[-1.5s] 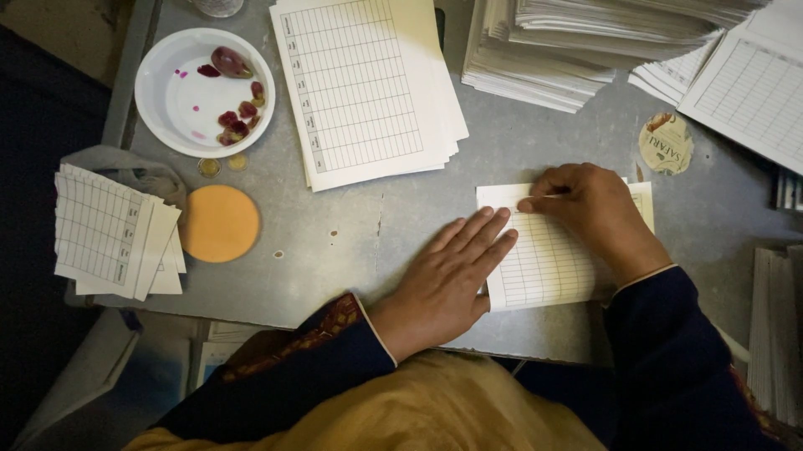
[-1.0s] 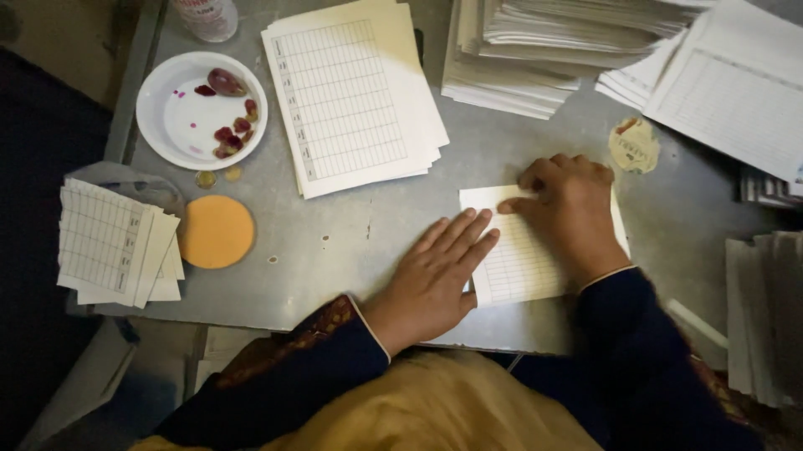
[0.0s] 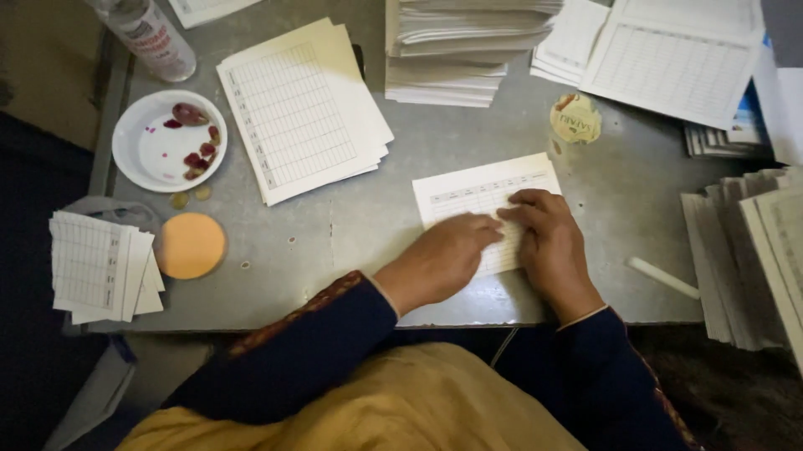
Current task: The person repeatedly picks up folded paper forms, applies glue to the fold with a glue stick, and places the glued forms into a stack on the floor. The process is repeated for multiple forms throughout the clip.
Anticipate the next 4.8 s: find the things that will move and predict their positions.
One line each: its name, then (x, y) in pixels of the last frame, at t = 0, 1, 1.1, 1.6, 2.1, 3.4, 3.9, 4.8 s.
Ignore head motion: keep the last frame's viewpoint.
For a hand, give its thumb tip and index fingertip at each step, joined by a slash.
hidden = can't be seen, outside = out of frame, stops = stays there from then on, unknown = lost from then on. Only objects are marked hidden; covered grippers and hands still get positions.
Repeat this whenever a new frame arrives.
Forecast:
white glue stick: (662, 278) (549, 239) (543, 231) (474, 285) (536, 240) (539, 146) (641, 195) (653, 220)
printed paper form: (489, 215) (502, 198) (503, 197) (504, 196) (503, 195) (496, 221) (464, 260) (311, 123)
left hand: (479, 246)/(499, 233) (506, 227)/(529, 214) (504, 226)/(530, 214) (504, 235)/(527, 212) (499, 280)/(526, 213) (491, 304)/(520, 235) (447, 317)/(467, 301) (367, 206)/(371, 160)
right hand: (533, 220)/(501, 216) (549, 241)/(555, 228) (544, 235)/(548, 225) (486, 297)/(482, 299) (538, 246)/(541, 249) (545, 147)/(541, 142) (647, 201)/(657, 190) (627, 300)/(642, 277)

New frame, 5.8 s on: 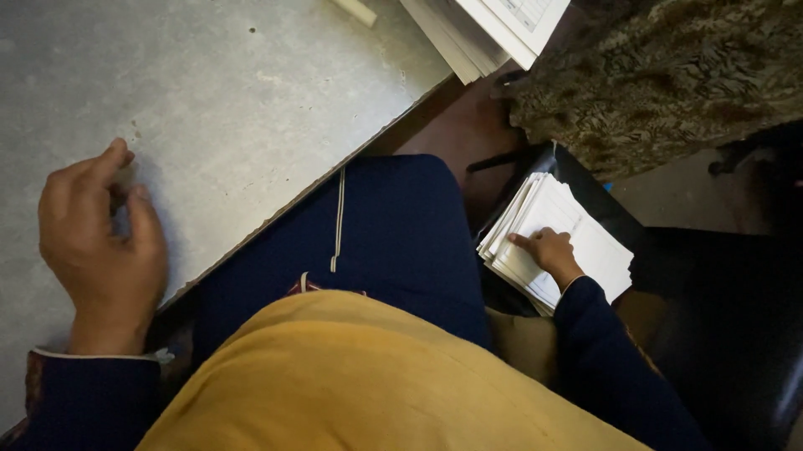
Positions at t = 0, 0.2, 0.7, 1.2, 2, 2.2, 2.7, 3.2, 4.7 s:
printed paper form: (571, 244) (572, 244) (568, 228) (592, 144) (56, 144) (31, 137) (77, 130) (18, 132) (28, 123)
left hand: (127, 192)/(121, 146) (135, 189)/(131, 142) (119, 188)/(119, 149) (102, 202)/(93, 161) (126, 190)/(105, 147) (133, 194)/(97, 142) (158, 211)/(128, 175) (76, 162)/(96, 124) (115, 137)/(78, 131)
right hand: (507, 231)/(535, 249) (514, 232)/(535, 245) (579, 236)/(577, 229) (540, 180)/(540, 130) (302, 188)/(238, 188) (257, 213)/(194, 208) (270, 160)/(274, 162) (262, 178)/(201, 179) (226, 253)/(175, 211)

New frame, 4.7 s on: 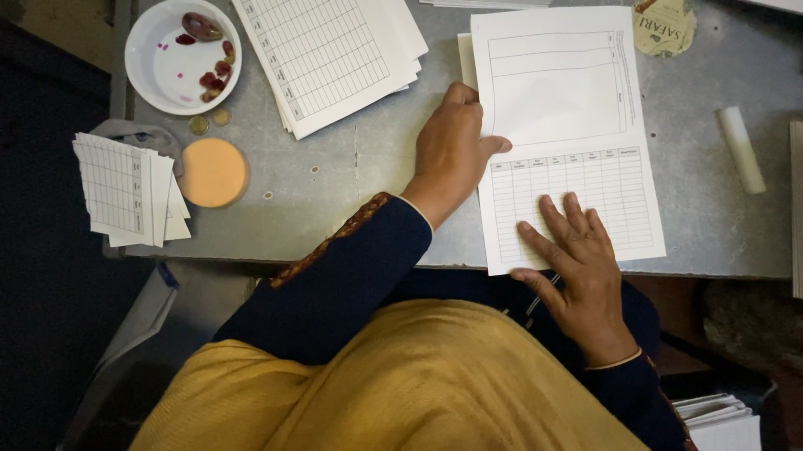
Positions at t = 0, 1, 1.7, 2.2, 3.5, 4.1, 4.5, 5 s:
white glue stick: (741, 149) (741, 149) (724, 131) (623, 91) (695, 251) (751, 225) stops
printed paper form: (565, 143) (565, 148) (559, 155) (560, 148) (554, 153) (571, 177) (559, 192) (559, 196)
left hand: (509, 145)/(487, 124) (575, 156)/(607, 116) (605, 149)/(614, 90) (617, 160)/(602, 76) (622, 167)/(602, 80) (544, 193)/(560, 132) (490, 209)/(502, 151) (489, 219)/(503, 162)
right hand: (516, 274)/(522, 225) (514, 274)/(525, 226) (717, 146)/(742, 129) (642, 94)/(636, 91) (721, 255)/(713, 241) (578, 290)/(564, 276) (579, 301)/(567, 298) (607, 308)/(600, 295)

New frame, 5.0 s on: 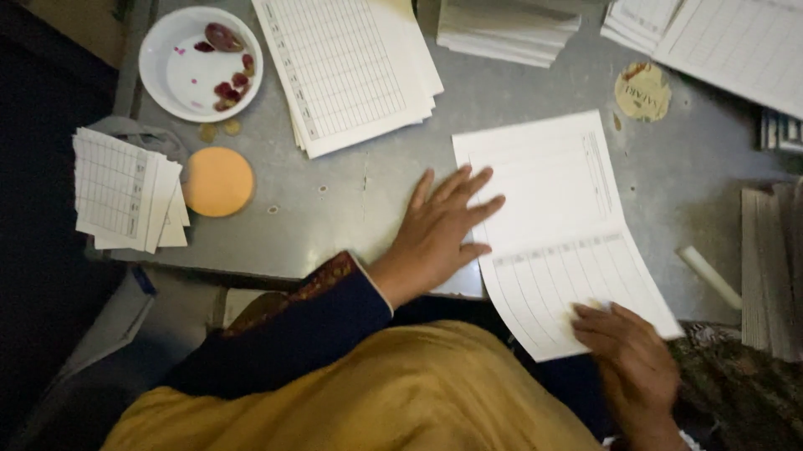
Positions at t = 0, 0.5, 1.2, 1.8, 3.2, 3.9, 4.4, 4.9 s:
white glue stick: (710, 277) (710, 277) (710, 277) (710, 277) (710, 277) (642, 231) (599, 203) (488, 278)
printed paper form: (555, 236) (552, 207) (544, 200) (543, 199) (537, 201) (549, 187) (558, 171) (558, 168)
left hand: (487, 251)/(504, 199) (485, 264)/(478, 216) (483, 261)/(500, 195) (482, 259)/(498, 193) (471, 248)/(499, 201) (544, 228)/(575, 211) (557, 195)/(589, 192) (557, 209)/(587, 192)
right hand: (593, 344)/(586, 331) (524, 174)/(531, 167) (509, 168)/(522, 171) (509, 171)/(524, 168) (573, 217)/(564, 205) (687, 250)/(699, 231) (607, 212)/(615, 201) (521, 284)/(511, 293)

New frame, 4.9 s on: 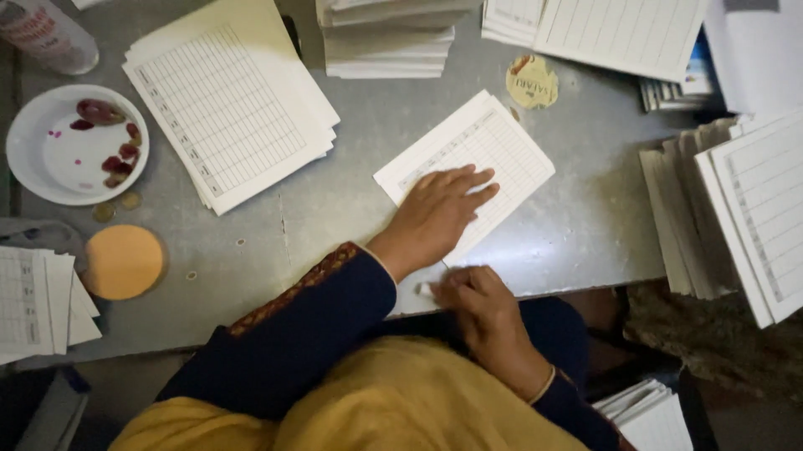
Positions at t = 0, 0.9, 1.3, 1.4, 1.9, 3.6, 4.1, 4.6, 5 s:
white glue stick: (429, 291) (569, 144) (521, 204) (508, 181) (554, 128) (604, 164) stops
printed paper form: (465, 174) (462, 172) (453, 208) (456, 212) (440, 246) hidden hidden (232, 111) (232, 111)
printed paper form: hidden hidden hidden hidden hidden outside (653, 448) (586, 337) (497, 190)
left hand: (473, 213)/(497, 191) (490, 254)/(493, 188) (474, 298)/(488, 233) (475, 298)/(490, 233) (450, 305)/(462, 289) unknown
right hand: (456, 291)/(447, 302) (569, 157)/(575, 155) (533, 205)/(529, 199) (518, 174)/(519, 171) (564, 137)/(565, 131) outside/(631, 416) outside/(660, 423) unknown

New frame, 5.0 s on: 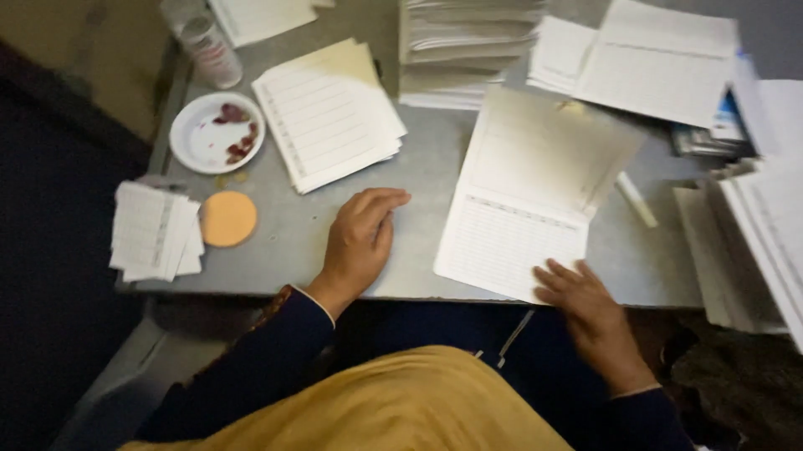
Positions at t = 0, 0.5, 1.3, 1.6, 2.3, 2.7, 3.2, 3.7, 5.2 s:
white glue stick: (636, 199) (636, 199) (636, 199) (636, 199) (636, 199) (636, 199) (636, 199) (636, 199) (563, 113)
printed paper form: (533, 198) (524, 201) (526, 206) (555, 210) (519, 197) (520, 195) (521, 195) (515, 200) (511, 202)
left hand: (385, 216)/(408, 198) (423, 225)/(445, 212) (449, 236)/(463, 233) (476, 230)/(488, 213) (481, 221)/(472, 192) (479, 218)/(468, 194) (479, 218)/(468, 192) (492, 236)/(505, 214) (547, 233)/(541, 182)
right hand: (570, 303)/(536, 295) (508, 304)/(510, 250) (549, 281)/(541, 263) (627, 282)/(633, 275) (508, 296)/(503, 264) (504, 297)/(500, 269) (505, 297)/(500, 269) (503, 297)/(499, 267) (567, 124)/(570, 120)

